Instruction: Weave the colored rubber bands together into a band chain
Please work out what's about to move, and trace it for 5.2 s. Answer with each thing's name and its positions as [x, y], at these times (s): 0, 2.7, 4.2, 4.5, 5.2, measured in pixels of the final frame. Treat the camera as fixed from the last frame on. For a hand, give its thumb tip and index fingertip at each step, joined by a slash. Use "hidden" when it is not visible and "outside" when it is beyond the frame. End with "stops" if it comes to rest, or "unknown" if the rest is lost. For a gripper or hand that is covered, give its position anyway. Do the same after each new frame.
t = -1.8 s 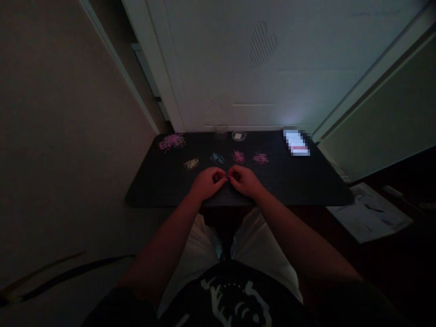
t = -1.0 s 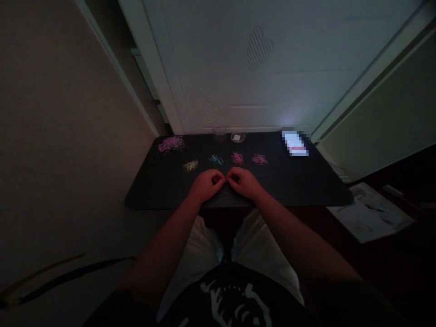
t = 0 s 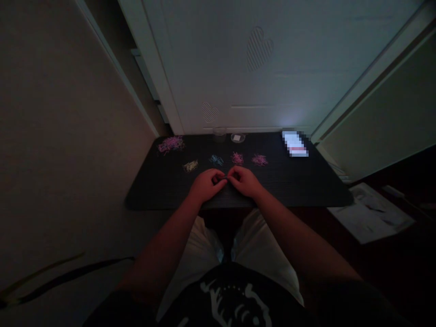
left hand: [226, 182]/[224, 178] [225, 191]/[230, 183] [224, 178]/[224, 177] stops

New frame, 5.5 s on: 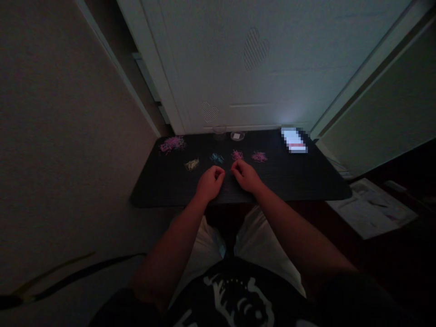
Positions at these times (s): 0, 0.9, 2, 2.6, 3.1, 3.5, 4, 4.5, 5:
purple band chain: [228, 174] [226, 189] [226, 171] stops
right hand: [233, 171]/[232, 172] [262, 155]/[259, 155] [227, 172]/[226, 173] [230, 171]/[227, 171] stops

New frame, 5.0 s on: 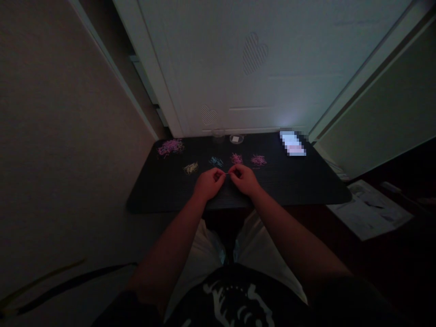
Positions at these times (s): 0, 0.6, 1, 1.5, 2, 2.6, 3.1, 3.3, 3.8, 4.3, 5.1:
purple band chain: [227, 175] [226, 175] [227, 175] [227, 176] [227, 176] [227, 178] [228, 176] [229, 175] [227, 176] [228, 184] [228, 184]
purple band: hidden hidden hidden hidden hidden hidden hidden hidden hidden [258, 159] [239, 166]
left hand: [225, 177]/[225, 177] [225, 177]/[224, 177] [225, 177]/[224, 177] [225, 178]/[224, 179] [225, 179]/[225, 180] [226, 179]/[224, 179] [225, 179]/[224, 181] [227, 178]/[224, 175] [225, 178]/[223, 180] [226, 177]/[223, 179] [216, 171]/[217, 170]
right hand: [231, 175]/[229, 175] [232, 175]/[229, 174] [230, 176]/[228, 175] [229, 176]/[228, 177] [230, 175]/[229, 175] [230, 176]/[229, 176] [232, 172]/[232, 173] [231, 173]/[231, 174] [231, 174]/[229, 175] [258, 163]/[259, 165] [243, 173]/[237, 170]

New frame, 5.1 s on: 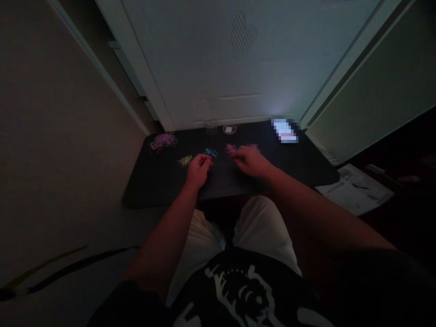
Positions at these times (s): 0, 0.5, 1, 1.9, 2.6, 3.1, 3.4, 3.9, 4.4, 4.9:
left hand: [210, 161]/[211, 160] [210, 162]/[211, 161] [219, 167]/[218, 167] stops
right hand: [237, 162]/[231, 159] [220, 175]/[218, 177] [220, 166]/[219, 169] [227, 168]/[220, 165] [225, 165]/[224, 166] [225, 166]/[224, 167] [225, 166]/[224, 167] [224, 168]/[224, 167] [224, 165]/[224, 167] [222, 168]/[222, 168]

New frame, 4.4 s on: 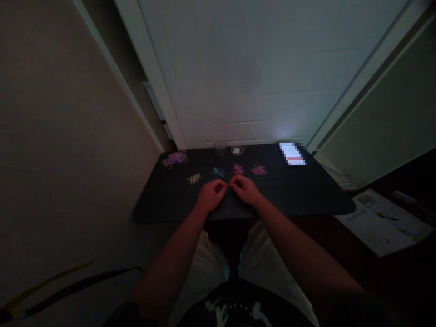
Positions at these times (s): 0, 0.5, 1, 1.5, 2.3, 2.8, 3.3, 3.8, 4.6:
purple band chain: [228, 187] [227, 188] [229, 187] [229, 187] [228, 187] [229, 187] [229, 186] [230, 195] [230, 204]
right hand: [231, 186]/[231, 188] [229, 189]/[230, 189] [232, 184]/[231, 187] [231, 187]/[231, 188] [230, 188]/[231, 187] [232, 185]/[231, 186] [231, 186]/[231, 187] [239, 175]/[239, 176] [232, 207]/[232, 206]

